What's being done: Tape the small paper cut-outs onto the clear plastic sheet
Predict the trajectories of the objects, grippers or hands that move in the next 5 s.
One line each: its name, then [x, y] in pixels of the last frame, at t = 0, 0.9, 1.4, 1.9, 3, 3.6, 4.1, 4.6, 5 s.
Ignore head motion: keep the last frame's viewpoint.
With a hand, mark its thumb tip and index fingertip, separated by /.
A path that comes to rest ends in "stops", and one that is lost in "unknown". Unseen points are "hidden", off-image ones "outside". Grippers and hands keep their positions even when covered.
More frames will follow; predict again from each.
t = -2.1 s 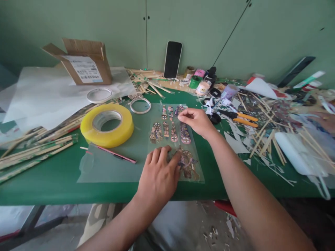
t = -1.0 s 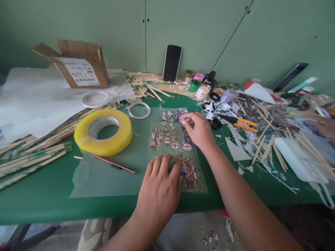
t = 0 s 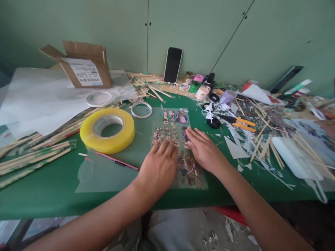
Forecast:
yellowish roll of clear tape: [108, 129] [108, 129] [108, 129] [108, 129] [103, 135] [112, 137] [114, 144] stops
pink craft knife: [116, 160] [116, 160] [116, 160] [116, 160] [116, 160] [116, 160] [116, 160] [110, 164] [105, 164]
left hand: [179, 164]/[178, 148] [185, 182]/[183, 161] [184, 182]/[183, 161] [183, 183]/[181, 167] [93, 157]/[80, 153] [29, 156]/[33, 160] [21, 199]/[21, 195] [29, 207]/[40, 206] [24, 210]/[36, 211]
right hand: [187, 141]/[182, 128] [172, 105]/[173, 105] [169, 111]/[171, 109] [163, 126]/[167, 116] [112, 157]/[109, 145] [129, 152]/[118, 141] [112, 181]/[117, 176] [105, 181]/[110, 175] [95, 178]/[102, 170]

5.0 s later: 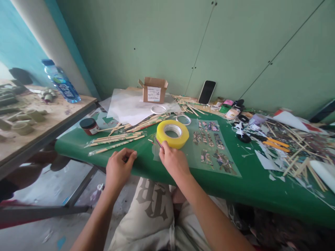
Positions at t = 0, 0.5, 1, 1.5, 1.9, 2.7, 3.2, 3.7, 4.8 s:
pink craft knife: [161, 146] [159, 147] [163, 147] [161, 146] [162, 147] [169, 152] stops
strip of clear tape: [146, 147] [143, 146] [118, 140] [134, 135] [144, 133] [170, 173] [193, 191] [217, 200] [237, 130]
left hand: [135, 152]/[135, 157] [132, 149]/[130, 155] [117, 139]/[121, 144] [126, 127]/[137, 135] [138, 125]/[150, 134] [163, 179]/[172, 158] [189, 189]/[191, 157] [219, 208]/[238, 191] [236, 123]/[233, 122]
right hand: [163, 149]/[163, 148] [163, 150]/[162, 149] [168, 154]/[168, 154] [166, 151]/[167, 153] [167, 151]/[167, 152] [185, 187]/[185, 177] [206, 192]/[200, 192] [229, 195]/[220, 200] [240, 137]/[238, 141]

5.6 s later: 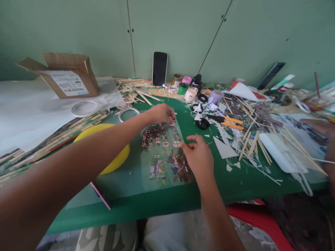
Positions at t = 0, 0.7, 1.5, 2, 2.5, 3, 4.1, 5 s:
yellowish roll of clear tape: [102, 146] [102, 146] [102, 146] [102, 146] [102, 146] [102, 146] [107, 151] [116, 153]
left hand: [173, 126]/[173, 121] [172, 126]/[172, 119] [184, 182]/[182, 160] [192, 209]/[183, 171] [191, 210]/[184, 174] [72, 176]/[66, 172] [69, 169]/[72, 171] [79, 177]/[87, 175]
right hand: [183, 143]/[186, 141] [182, 144]/[186, 141] [174, 134]/[170, 125] [178, 126]/[176, 114] [176, 152]/[171, 139] [109, 188]/[106, 184] [100, 179]/[97, 166] [110, 182]/[109, 166]

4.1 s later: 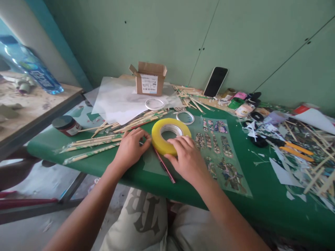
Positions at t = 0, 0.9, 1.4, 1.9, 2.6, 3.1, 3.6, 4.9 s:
yellowish roll of clear tape: [171, 135] [178, 138] [178, 134] [174, 135] [171, 130] stops
pink craft knife: [164, 166] [164, 166] [164, 166] [164, 166] [166, 162] [164, 155] [161, 154] [163, 152]
left hand: [148, 139]/[148, 141] [157, 146]/[159, 147] [140, 134]/[142, 131] [114, 134]/[114, 135] [121, 161]/[120, 162] [121, 161]/[120, 161] [119, 157]/[117, 159] unknown
right hand: [167, 153]/[166, 143] [173, 158]/[174, 146] [178, 152]/[178, 143] [196, 140]/[179, 138] [171, 170]/[169, 170] [167, 161]/[165, 161] [165, 161]/[162, 158] [168, 157]/[170, 160]

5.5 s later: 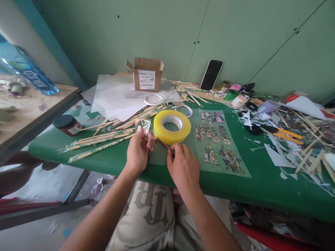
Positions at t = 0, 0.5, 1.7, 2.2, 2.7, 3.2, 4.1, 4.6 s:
pink craft knife: [167, 147] [176, 152] stops
strip of clear tape: [144, 126] [148, 137] [282, 198] [251, 117] [219, 109] [211, 115] [216, 114] hidden
left hand: [144, 124]/[148, 140] [148, 138]/[152, 138] [274, 199]/[248, 195] [229, 116]/[222, 116] [206, 108]/[203, 108] [200, 116]/[195, 111] [215, 126]/[216, 116] [218, 136]/[213, 120]
right hand: [172, 150]/[171, 152] [176, 155]/[177, 145] outside/[331, 196] [278, 118]/[269, 121] [232, 110]/[230, 113] [224, 115]/[222, 118] [223, 117]/[225, 114] [217, 117]/[211, 110]

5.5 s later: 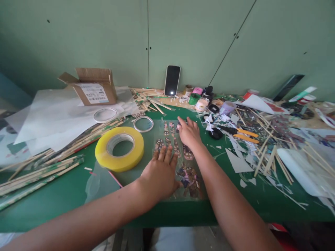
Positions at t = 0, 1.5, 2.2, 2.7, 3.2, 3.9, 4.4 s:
clear plastic sheet with paper cut-outs: [178, 158] [178, 158] [180, 175] [175, 180] stops
left hand: [181, 183]/[176, 155] [190, 226]/[187, 186] [174, 218]/[191, 198] [183, 226]/[188, 201] [179, 223]/[187, 198] [95, 181]/[84, 174] [95, 169]/[96, 168]
right hand: [179, 125]/[178, 117] [190, 129]/[188, 126] [196, 138]/[195, 141] [201, 137]/[197, 139] [177, 147]/[180, 134] [149, 170]/[146, 169] [117, 177]/[107, 164]

